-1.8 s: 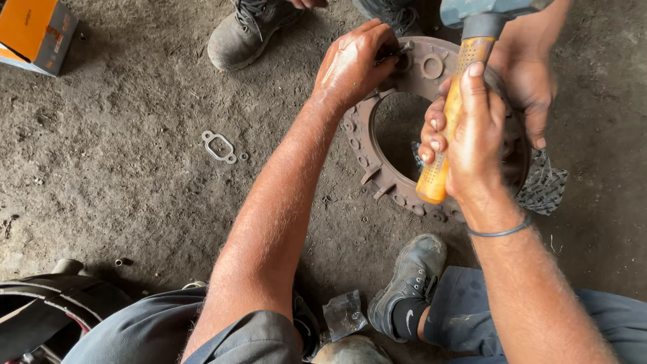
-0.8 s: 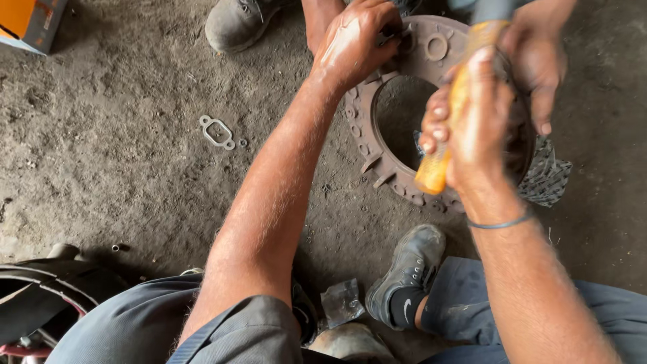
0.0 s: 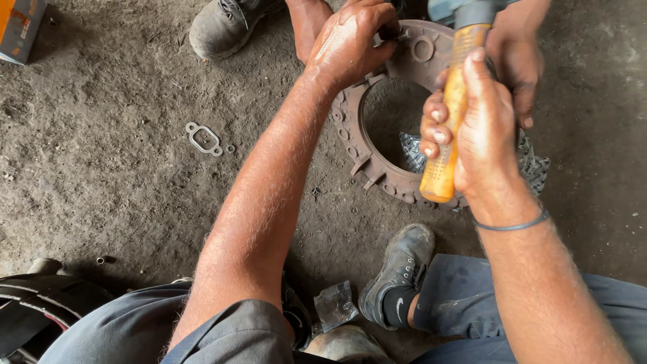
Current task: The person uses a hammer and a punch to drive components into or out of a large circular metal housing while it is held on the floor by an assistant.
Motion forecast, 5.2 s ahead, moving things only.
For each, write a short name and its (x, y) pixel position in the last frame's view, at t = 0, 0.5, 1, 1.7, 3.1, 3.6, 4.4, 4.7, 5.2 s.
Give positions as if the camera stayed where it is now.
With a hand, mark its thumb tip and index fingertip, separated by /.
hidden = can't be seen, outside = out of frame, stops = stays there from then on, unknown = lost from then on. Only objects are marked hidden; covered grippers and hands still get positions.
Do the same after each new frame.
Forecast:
small sledge hammer with yellow handle: (466, 56) (448, 58) (453, 58) (447, 65) (441, 60) (486, 39) (457, 226) (415, 234) (396, 233)
shiny steel pin: (400, 36) (402, 37) (404, 38) hidden (394, 36) (396, 35) (321, 67) (323, 66) (322, 78)
left hand: (391, 47)/(389, 32) (392, 45)/(390, 26) (391, 46)/(390, 33) (391, 44)/(390, 30) (384, 45)/(387, 28) (379, 46)/(384, 28) (333, 66)/(329, 71) (336, 61)/(337, 69) (335, 68)/(343, 69)
right hand: (484, 53)/(445, 83) (462, 49)/(434, 84) (463, 48)/(434, 84) (457, 62)/(430, 92) (456, 48)/(428, 82) (500, 35)/(460, 67) (467, 220)/(449, 245) (412, 228)/(410, 253) (395, 230)/(397, 256)

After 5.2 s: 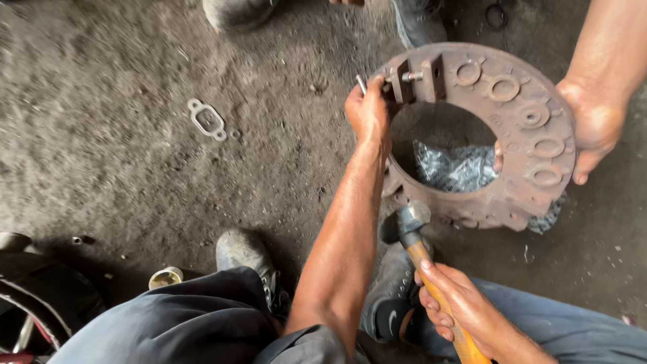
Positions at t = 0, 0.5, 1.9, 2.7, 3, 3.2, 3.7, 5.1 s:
small sledge hammer with yellow handle: (423, 263) (422, 264) (410, 276) (374, 271) (384, 266) (383, 290) (387, 203) (322, 38)
shiny steel pin: (361, 84) (372, 72) (376, 86) (250, 101) (292, 151) hidden hidden hidden
left hand: (379, 77)/(385, 79) (385, 71)/(388, 83) (378, 96)/(376, 90) (267, 110)/(275, 98) (302, 153)/(307, 145) (292, 159)/(298, 154) (288, 165)/(293, 163) (283, 173)/(293, 174)
right hand: (424, 261)/(420, 286) (426, 265)/(420, 289) (426, 286)/(424, 305) (455, 349)/(455, 347) (491, 346)/(481, 342) (475, 347)/(471, 347) (502, 300)/(484, 299) (468, 363)/(456, 328)

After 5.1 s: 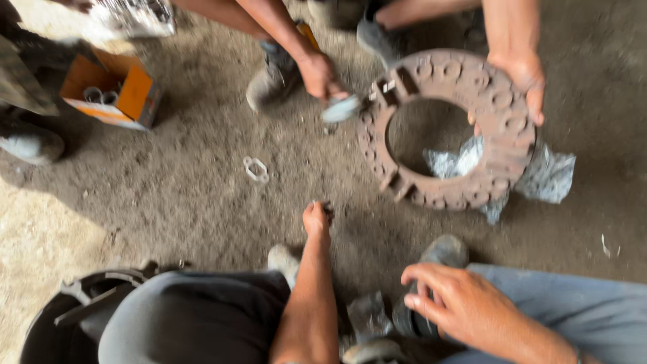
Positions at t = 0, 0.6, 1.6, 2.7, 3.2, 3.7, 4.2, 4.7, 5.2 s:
left hand: (319, 205)/(328, 205) (342, 133)/(352, 133) (357, 137)/(364, 142) (358, 137)/(366, 142) (353, 135)/(360, 139) (345, 140)/(354, 145) (325, 182)/(334, 185) (324, 184)/(331, 189) (321, 183)/(327, 185)
right hand: (408, 302)/(406, 281) (396, 299)/(393, 277) (394, 297)/(391, 275) (394, 294)/(392, 275) (395, 289)/(393, 268) (407, 279)/(407, 261) (547, 202)/(548, 187) (501, 236)/(499, 215) (479, 252)/(483, 231)

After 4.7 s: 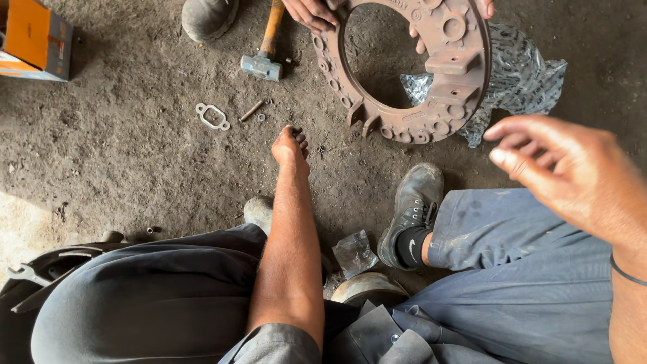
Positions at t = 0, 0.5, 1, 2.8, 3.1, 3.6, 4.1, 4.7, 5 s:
small sledge hammer with yellow handle: (269, 40) (269, 40) (269, 40) hidden (302, 33) (529, 144) (514, 139) (554, 108) (551, 125)
shiny steel pin: hidden hidden hidden hidden hidden hidden (490, 114) (405, 55) (403, 52)
right hand: (495, 158)/(492, 134) (469, 180)/(473, 155) (463, 185)/(467, 161) (415, 214)/(413, 192) (430, 156)/(424, 152) (564, 104)/(515, 142) (531, 127)/(506, 130) (537, 141)/(525, 144) (526, 162)/(517, 158)

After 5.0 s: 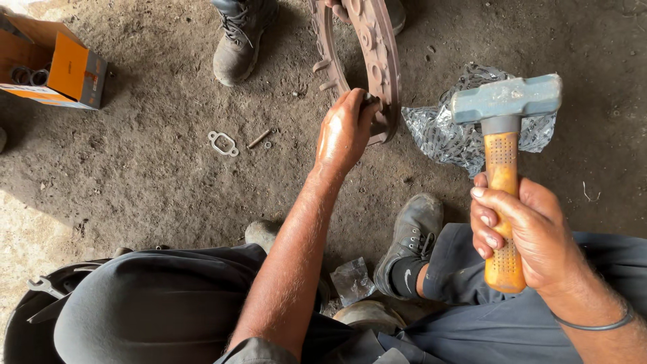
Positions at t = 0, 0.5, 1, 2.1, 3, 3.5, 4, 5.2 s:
small sledge hammer with yellow handle: (502, 160) (490, 164) (468, 167) (418, 108) (398, 120) (409, 118) (420, 114) (387, 204)
shiny steel pin: (370, 98) (384, 102) (385, 99) (371, 106) stops
left hand: (375, 105)/(366, 104) (385, 111)/(376, 103) (386, 107)/(377, 100) (327, 108)/(332, 99) (323, 105)/(331, 94) (317, 107)/(325, 98) (315, 111)/(322, 101) (253, 150)/(244, 143)
right hand: (482, 193)/(476, 189) (471, 198)/(469, 194) (453, 198)/(454, 198) (426, 117)/(423, 137) (406, 129)/(409, 150) (420, 127)/(417, 148) (428, 128)/(425, 148) (386, 227)/(403, 240)

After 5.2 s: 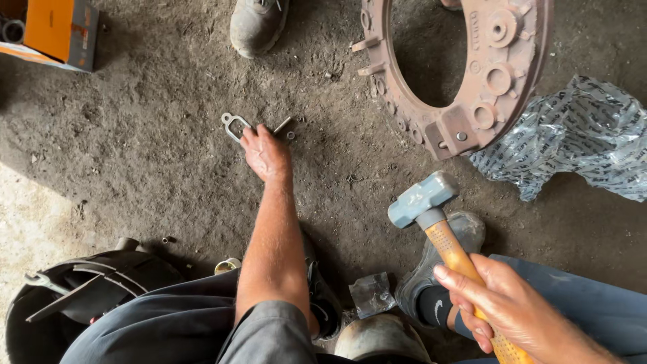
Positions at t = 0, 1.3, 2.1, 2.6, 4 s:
small sledge hammer with yellow handle: (447, 246) (605, 208) (559, 153) outside outside
rusty metal pin: (282, 125) (477, 113) stops
left hand: (274, 143)/(265, 134) (477, 118)/(475, 98) (472, 124)/(467, 107) stops
right hand: (443, 274)/(459, 288) (585, 241)/(574, 255) (551, 181)/(554, 205) (624, 164)/(602, 183) outside/(621, 180)

